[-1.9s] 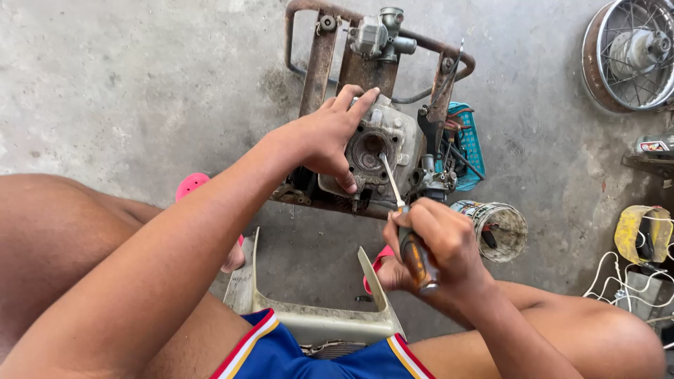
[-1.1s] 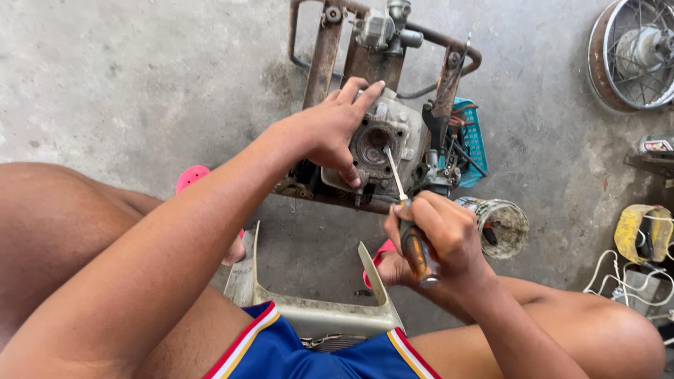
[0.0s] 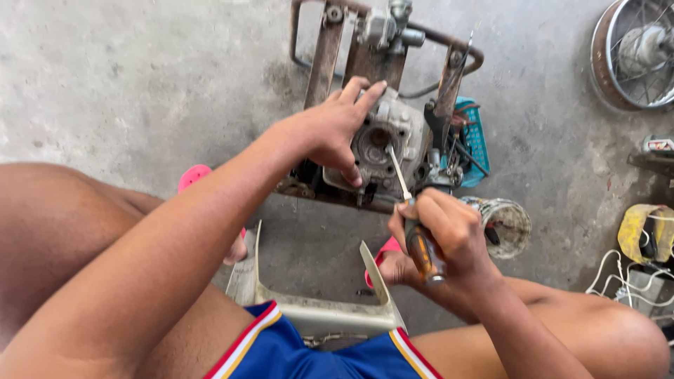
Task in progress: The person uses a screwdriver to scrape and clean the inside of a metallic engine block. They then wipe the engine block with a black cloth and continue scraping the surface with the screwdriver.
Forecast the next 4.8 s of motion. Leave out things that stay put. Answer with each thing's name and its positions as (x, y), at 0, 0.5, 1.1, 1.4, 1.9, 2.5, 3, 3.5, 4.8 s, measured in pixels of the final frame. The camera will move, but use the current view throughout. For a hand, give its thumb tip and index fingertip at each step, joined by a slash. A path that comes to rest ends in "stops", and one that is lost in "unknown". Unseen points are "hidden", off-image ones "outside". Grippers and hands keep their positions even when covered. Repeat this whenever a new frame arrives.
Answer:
right hand: (392, 211)/(403, 224) (395, 209)/(402, 225) (365, 258)/(405, 217) (390, 220)/(410, 220) (399, 225)/(411, 226) (377, 237)/(405, 226) (392, 227)/(404, 228) (367, 243)/(402, 229) (403, 236)/(406, 229)

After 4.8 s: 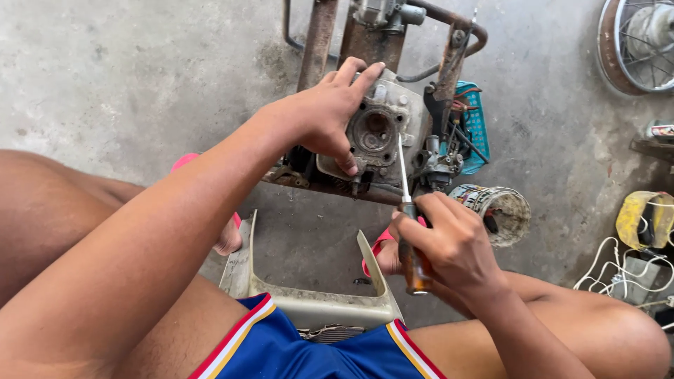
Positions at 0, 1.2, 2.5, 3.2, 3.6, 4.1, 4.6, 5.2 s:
screwdriver with orange and gray handle: (409, 215) (390, 209) (430, 207) (434, 207) (429, 213) (433, 209) (431, 207) (443, 204)
right hand: (398, 230)/(401, 223) (380, 217)/(395, 220) (410, 199)/(423, 200) (392, 259)/(424, 212) (407, 221)/(419, 210) (384, 269)/(430, 217) (412, 202)/(426, 203) (407, 216)/(432, 203)

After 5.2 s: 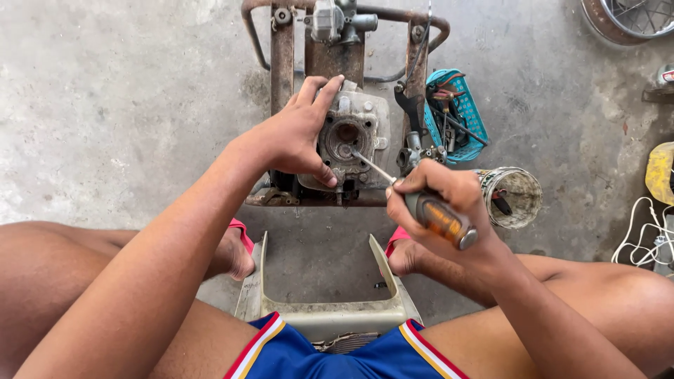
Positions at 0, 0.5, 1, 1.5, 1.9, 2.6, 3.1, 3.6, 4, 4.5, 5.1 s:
screwdriver with orange and gray handle: (413, 198) (413, 200) (410, 203) (407, 206) (402, 213) (404, 208) (417, 203) (381, 223) (379, 205) (385, 205) (395, 220)
right hand: (380, 217)/(401, 199) (394, 193)/(404, 194) (390, 199)/(399, 200) (389, 195)/(400, 198) (375, 201)/(392, 205) (388, 218)/(399, 203) (398, 201)/(408, 197) (381, 233)/(384, 224) (339, 278)/(376, 216) (344, 271)/(383, 220) (369, 246)/(381, 219)

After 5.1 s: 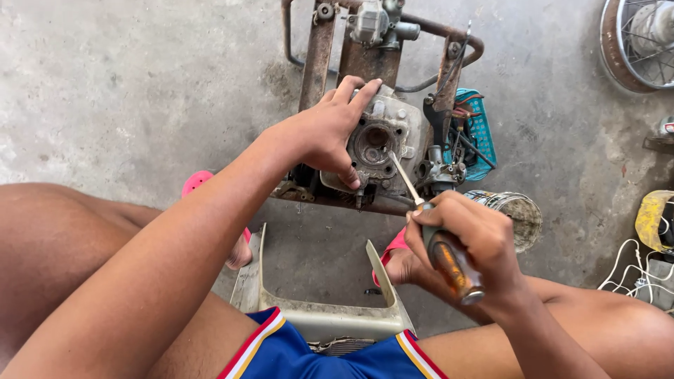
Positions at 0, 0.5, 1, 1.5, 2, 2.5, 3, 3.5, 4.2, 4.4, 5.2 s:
screwdriver with orange and gray handle: (431, 227) (412, 222) (411, 219) (401, 210) (399, 208) (443, 208) (436, 208) (433, 223) (437, 205) (457, 182) (457, 180)
right hand: (399, 249)/(419, 225) (379, 253)/(405, 220) (362, 268)/(404, 215) (360, 248)/(399, 209) (351, 268)/(392, 209) (406, 225)/(437, 209) (415, 199)/(429, 199) (414, 201)/(429, 213) (422, 186)/(433, 196) (443, 165)/(452, 176) (438, 163)/(450, 167)

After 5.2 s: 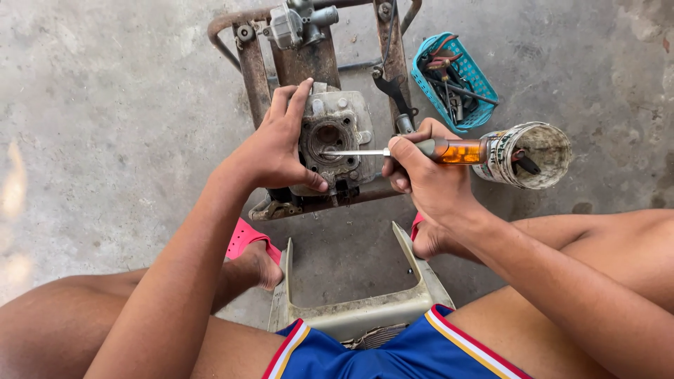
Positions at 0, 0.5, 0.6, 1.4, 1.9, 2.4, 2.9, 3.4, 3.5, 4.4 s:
screwdriver with orange and gray handle: (418, 151) (410, 136) (410, 139) (405, 152) (410, 139) (400, 156) (393, 162) (388, 159) (386, 160) (407, 132)
right hand: (392, 141)/(406, 140) (387, 127)/(400, 129) (384, 131)/(397, 133) (375, 142)/(387, 147) (381, 131)/(393, 135) (369, 146)/(383, 153) (366, 151)/(382, 158) (364, 145)/(380, 149) (359, 150)/(377, 155) (382, 120)/(407, 123)

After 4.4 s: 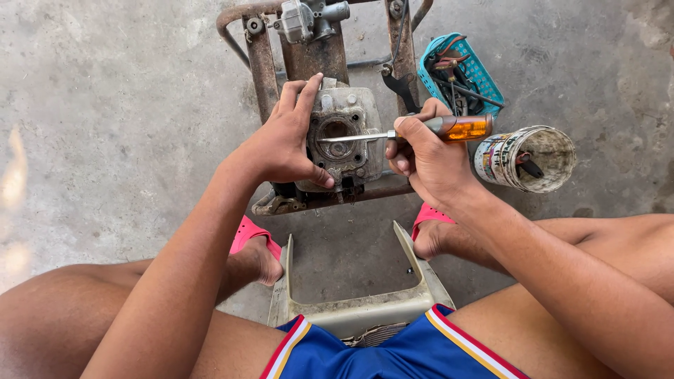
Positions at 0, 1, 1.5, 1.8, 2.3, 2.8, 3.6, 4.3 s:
screwdriver with orange and gray handle: (420, 131) (424, 128) (436, 117) (451, 104) (434, 120) (434, 124) (444, 118) (431, 126)
right hand: (395, 118)/(420, 121) (398, 129)/(409, 132) (406, 120)/(432, 121) (425, 103)/(455, 105) (408, 123)/(436, 124) (408, 123)/(436, 131) (419, 118)/(444, 123) (403, 120)/(431, 125)

